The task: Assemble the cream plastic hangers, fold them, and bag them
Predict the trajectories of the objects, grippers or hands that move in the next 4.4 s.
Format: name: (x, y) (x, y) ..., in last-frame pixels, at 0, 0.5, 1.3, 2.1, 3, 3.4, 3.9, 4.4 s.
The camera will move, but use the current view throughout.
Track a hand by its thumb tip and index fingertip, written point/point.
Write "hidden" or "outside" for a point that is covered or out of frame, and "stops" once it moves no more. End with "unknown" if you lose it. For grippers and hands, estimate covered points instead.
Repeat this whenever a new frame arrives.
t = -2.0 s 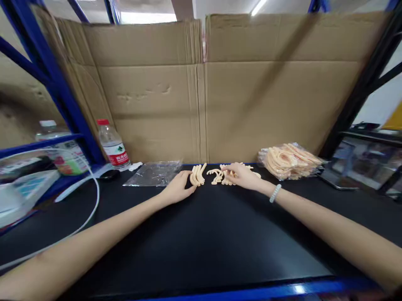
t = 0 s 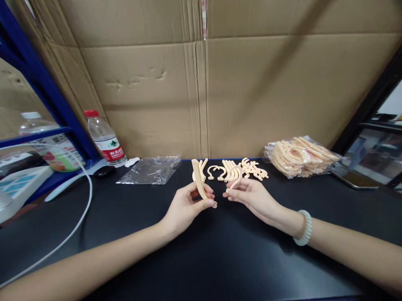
cream plastic hanger arm: (199, 181) (198, 197) (200, 206) (195, 189) (190, 189) (188, 188) (185, 189) (185, 189)
cream plastic hanger hook: (239, 176) (234, 185) (229, 192) (230, 185) (220, 180) (218, 179) (214, 178) (215, 181)
cream plastic hanger arm: (227, 170) (227, 170) (227, 170) (227, 170) (224, 167) (225, 167) (245, 169) (229, 167)
left hand: (216, 202)/(211, 190) (220, 207)/(219, 205) (221, 210)/(220, 208) (220, 203)/(215, 202) (219, 204)/(218, 197) (219, 202)/(216, 198) stops
right hand: (228, 194)/(230, 190) (224, 204)/(221, 202) (222, 206)/(221, 205) (221, 199)/(218, 203) (230, 181)/(227, 179) (226, 180)/(223, 182) (241, 169)/(238, 168) (231, 186)/(230, 181)

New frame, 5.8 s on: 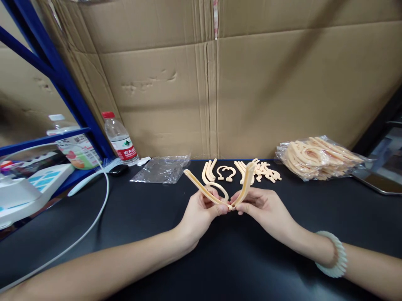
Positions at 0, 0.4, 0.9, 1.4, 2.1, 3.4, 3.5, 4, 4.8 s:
cream plastic hanger arm: (203, 190) (205, 192) (206, 193) (205, 192) (202, 195) (219, 204) (219, 202) (219, 198) (217, 195)
cream plastic hanger hook: (220, 187) (222, 194) (222, 195) (218, 195) (220, 191) (235, 184) (236, 183) (237, 180) (236, 177)
cream plastic hanger arm: (246, 187) (242, 191) (245, 191) (244, 192) (231, 190) (255, 205) (255, 204) (257, 199) (257, 196)
left hand: (231, 208)/(217, 200) (232, 214)/(221, 202) (232, 215)/(219, 203) (231, 215)/(220, 204) (233, 213)/(220, 209) (210, 199)/(209, 203) (208, 197)/(210, 201) (207, 194)/(211, 196) (202, 190)/(207, 191)
right hand: (234, 206)/(231, 202) (236, 210)/(231, 204) (237, 210)/(232, 207) (236, 210)/(229, 205) (231, 214)/(230, 215) (266, 206)/(267, 205) (266, 205)/(268, 205) (266, 200)/(270, 200) (266, 197)/(270, 197)

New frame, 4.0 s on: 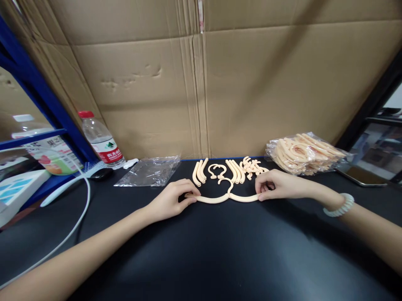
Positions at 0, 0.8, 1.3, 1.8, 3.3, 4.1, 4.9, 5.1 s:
cream plastic hanger arm: (194, 174) (194, 174) (194, 174) (196, 172) (196, 173) (204, 200) stops
cream plastic hanger hook: (223, 167) (223, 167) (223, 167) (219, 165) (238, 151) (238, 178) (241, 182) (237, 182)
left hand: (197, 197)/(201, 198) (192, 193)/(197, 194) (190, 180)/(191, 174) (195, 176)/(197, 168) (201, 177)/(204, 172) (214, 206)/(215, 202) (217, 207)/(214, 204) (216, 203)/(210, 199)
right hand: (257, 199)/(261, 199) (257, 196)/(261, 196) (245, 177)/(245, 178) (221, 175)/(217, 171) (238, 176)/(236, 166) (234, 202)/(233, 202) (233, 204)/(235, 205) (229, 205)/(233, 206)

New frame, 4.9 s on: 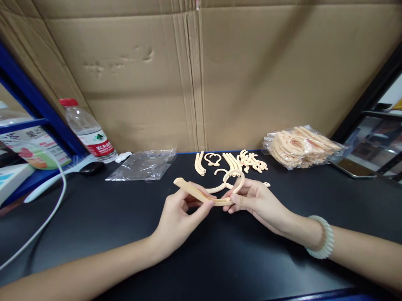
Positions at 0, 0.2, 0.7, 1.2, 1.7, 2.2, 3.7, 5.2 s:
cream plastic hanger arm: (199, 194) (198, 191) (199, 194) (189, 191) (184, 190) (181, 191) (192, 193) (206, 200)
cream plastic hanger hook: (239, 176) (235, 175) (229, 182) (219, 177) (219, 174) (213, 173) (210, 191) (224, 161)
cream plastic hanger arm: (229, 162) (229, 162) (229, 162) (227, 164) (227, 160) (237, 148) (229, 186) (251, 179)
left hand: (213, 201)/(210, 198) (212, 197)/(206, 193) (225, 213)/(217, 204) (217, 205)/(217, 201) (215, 201)/(217, 194) (216, 200)/(216, 194) (219, 213)/(202, 200) (197, 202)/(205, 203)
right hand: (229, 198)/(232, 198) (225, 199)/(229, 199) (221, 208)/(229, 203) (228, 160)/(226, 161) (227, 166)/(225, 166) (245, 147)/(241, 148) (221, 211)/(219, 209) (261, 176)/(264, 171)

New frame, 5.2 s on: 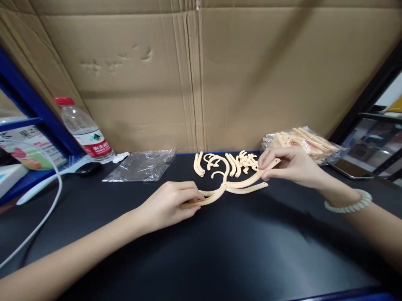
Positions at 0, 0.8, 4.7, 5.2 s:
cream plastic hanger hook: (225, 162) (223, 174) (224, 169) (224, 169)
cream plastic hanger arm: (252, 180) (248, 197) (262, 194) (262, 194)
left hand: (196, 204)/(205, 205) (197, 197)/(199, 197) unknown
right hand: (261, 177)/(265, 172) (256, 195)/(258, 196) (271, 156)/(263, 158) (234, 154)/(229, 156)

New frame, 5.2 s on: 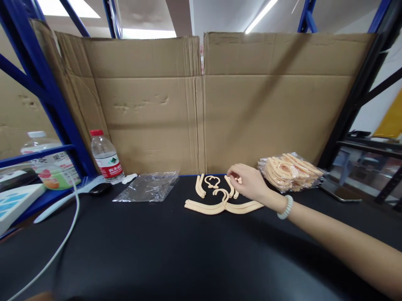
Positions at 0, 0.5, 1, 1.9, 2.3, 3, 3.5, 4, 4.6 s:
cream plastic hanger arm: (197, 187) (196, 186) (195, 186) (199, 196) (204, 207) (207, 214) (206, 213) (204, 212) (193, 214)
cream plastic hanger hook: (217, 179) (215, 178) (218, 173) (238, 192) (235, 195) (233, 196) (235, 201) (230, 198) (218, 196)
right hand: (232, 177)/(228, 178) (214, 183)/(220, 184) (217, 174)/(221, 174) (227, 201)/(229, 202) (229, 214)/(229, 214) (227, 218)/(229, 219) (226, 221)/(231, 221) (225, 218)/(225, 220) (224, 177)/(222, 183)

